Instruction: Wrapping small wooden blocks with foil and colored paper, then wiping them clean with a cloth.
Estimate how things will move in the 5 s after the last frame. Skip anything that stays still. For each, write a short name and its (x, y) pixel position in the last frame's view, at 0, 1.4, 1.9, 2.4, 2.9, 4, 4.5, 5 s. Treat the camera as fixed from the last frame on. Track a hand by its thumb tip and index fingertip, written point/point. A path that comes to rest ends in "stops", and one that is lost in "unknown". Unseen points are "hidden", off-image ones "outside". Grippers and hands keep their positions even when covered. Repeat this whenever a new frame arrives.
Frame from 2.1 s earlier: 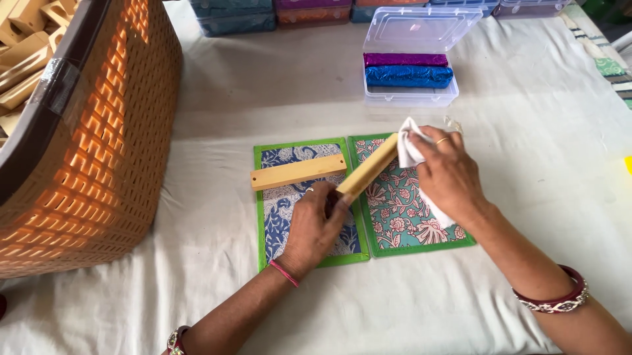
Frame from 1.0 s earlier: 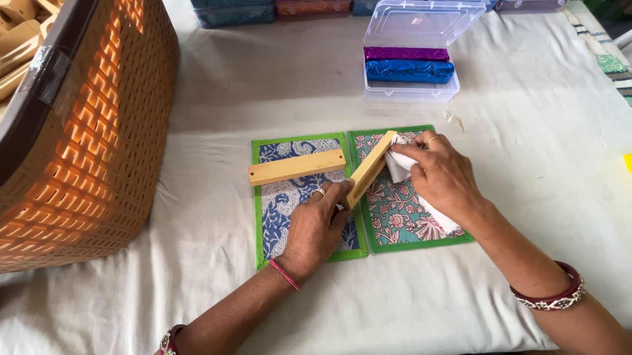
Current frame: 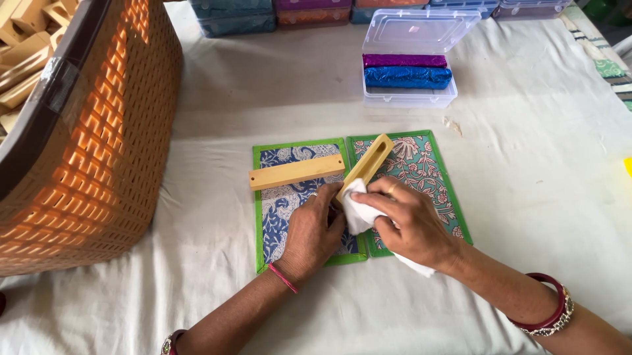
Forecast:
white cloth: (365, 214) (414, 179) (388, 161) (383, 162) (382, 161) (392, 160) (372, 169) (398, 186)
left hand: (340, 218)/(339, 187) (340, 193)/(339, 182) (342, 198)/(335, 190) (338, 204)/(335, 193) (343, 210)/(334, 175) (341, 201)/(331, 190) (338, 203)/(340, 187) (339, 199)/(337, 195)
right hand: (380, 216)/(356, 197) (402, 176)/(404, 144) (393, 181)/(386, 147) (389, 181)/(373, 156) (394, 185)/(376, 156) (398, 179)/(380, 157) (385, 194)/(367, 166) (392, 178)/(384, 149)

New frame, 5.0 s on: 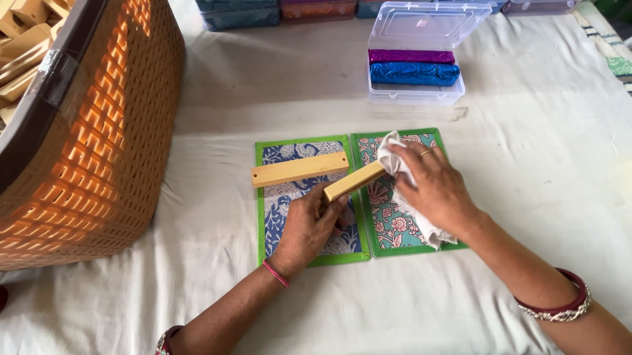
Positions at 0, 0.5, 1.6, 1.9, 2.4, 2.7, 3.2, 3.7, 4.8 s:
slotted wooden block: (361, 177) (363, 187) (368, 190) (357, 187) (367, 182) (357, 179) stops
white cloth: (404, 187) (414, 196) (354, 207) (395, 198) (347, 199) (409, 188) (343, 208) (358, 192) (360, 200)
left hand: (344, 199)/(343, 195) (355, 207)/(354, 176) (351, 211)/(345, 176) (349, 204)/(341, 177) (351, 215)/(343, 202) (339, 191)/(327, 169) (349, 217)/(340, 187) (353, 214)/(342, 187) (350, 215)/(346, 190)
right hand: (399, 179)/(391, 149) (400, 168)/(403, 156) (364, 218)/(339, 212) (399, 187)/(374, 170) (365, 220)/(340, 202) (412, 174)/(394, 153) (364, 229)/(339, 213) (377, 210)/(356, 191) (376, 210)/(352, 192)

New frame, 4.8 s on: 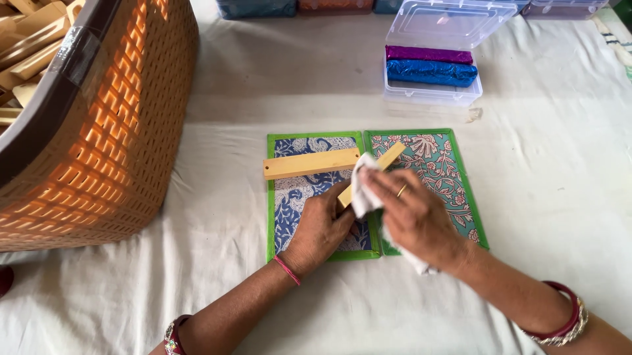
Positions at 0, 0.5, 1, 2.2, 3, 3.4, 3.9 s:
white cloth: (370, 195) (405, 186) (380, 223) (359, 200) (407, 186) (388, 211) (401, 193)
left hand: (360, 210)/(356, 185) (368, 210)/(356, 169) (355, 223)/(355, 169) (355, 220)/(351, 191) (368, 219)/(363, 174) (363, 223)/(362, 176) (348, 182)/(355, 169)
right hand: (386, 206)/(364, 186) (417, 176)/(397, 158) (386, 211)/(364, 196) (373, 214)/(353, 193) (404, 176)/(395, 162) (382, 204)/(377, 195) (408, 181)/(393, 155)

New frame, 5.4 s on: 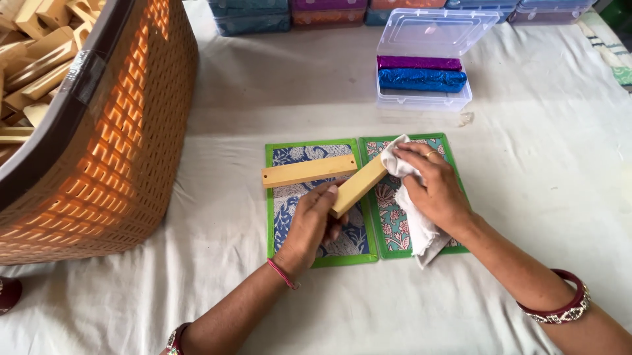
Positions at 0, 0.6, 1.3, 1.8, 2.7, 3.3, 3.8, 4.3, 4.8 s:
slotted wooden block: (362, 184) (361, 176) (353, 185) (355, 188) (356, 181) (358, 181) (366, 182) (374, 193) (371, 196)
white cloth: (408, 197) (365, 204) (401, 198) (378, 204) (380, 236) (376, 248) (361, 213) (423, 200) (398, 209)
left hand: (336, 189)/(347, 184) (339, 184)/(346, 212) (331, 182)/(342, 214) (330, 180)/(347, 210) (339, 188)/(349, 205) (341, 188)/(350, 202) (329, 184)/(345, 219) (349, 194)/(360, 217) (360, 204)/(364, 205)
right hand: (406, 178)/(395, 156) (368, 218)/(348, 194) (403, 184)/(389, 158) (373, 212)/(355, 183) (371, 223)/(356, 206) (370, 231)/(351, 214) (364, 225)/(345, 202) (404, 173)/(400, 157) (395, 184)/(383, 162)

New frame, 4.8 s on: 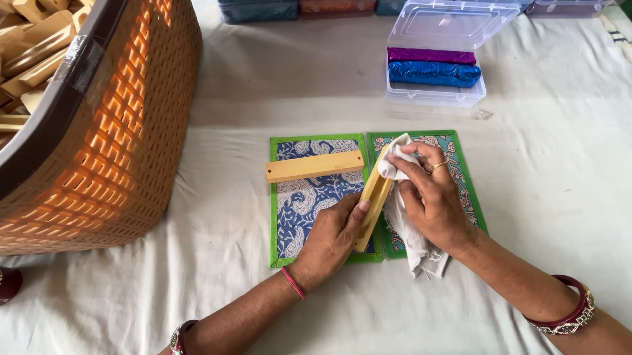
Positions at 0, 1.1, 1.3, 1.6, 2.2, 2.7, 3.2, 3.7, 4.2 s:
slotted wooden block: (377, 193) (357, 182) (359, 181) (367, 196) (376, 197) (363, 177) (381, 204) (374, 206) (364, 209)
white cloth: (405, 207) (377, 220) (360, 221) (408, 196) (410, 192) (381, 222) (419, 198) (415, 203) (398, 191)
left hand: (365, 201)/(369, 202) (341, 183)/(353, 194) (339, 182)/(354, 196) (350, 190)/(361, 214) (364, 206)/(364, 199) (348, 193)/(352, 185) (364, 203)/(376, 212) (357, 197)/(369, 214) (342, 186)/(363, 198)
right hand: (402, 180)/(390, 158) (386, 229)/(366, 225) (369, 239)/(342, 231) (406, 178)/(387, 157) (411, 179)/(395, 164) (372, 239)/(358, 225) (417, 157)/(406, 142) (410, 164)/(410, 149) (397, 180)/(390, 153)

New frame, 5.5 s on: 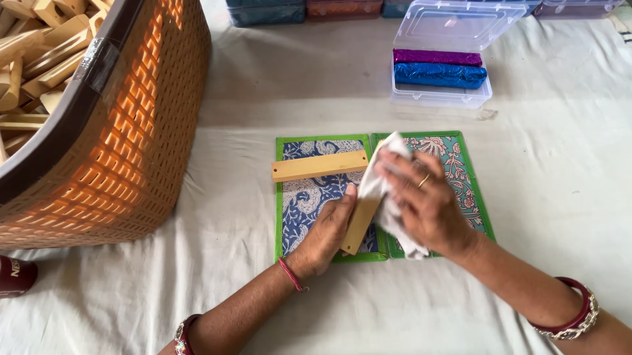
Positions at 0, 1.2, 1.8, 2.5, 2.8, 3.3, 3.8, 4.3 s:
slotted wooden block: (367, 200) (363, 195) (352, 183) (358, 209) (364, 192) (369, 217) (359, 204) (346, 196)
white cloth: (389, 192) (375, 199) (379, 227) (385, 178) (365, 219) (409, 215) (398, 192) (374, 232)
left hand: (348, 187)/(367, 218) (349, 183)/(368, 184) (337, 180)/(359, 191) (331, 175)/(367, 203) (325, 174)/(369, 196) (359, 194)/(376, 204) (338, 185)/(359, 206) (335, 181)/(354, 194)
right hand: (383, 206)/(373, 181) (377, 207)/(369, 176) (355, 267)/(340, 258) (385, 193)/(376, 168) (360, 245)/(339, 230) (405, 182)/(397, 176) (390, 200)/(381, 171) (365, 264)/(350, 256)

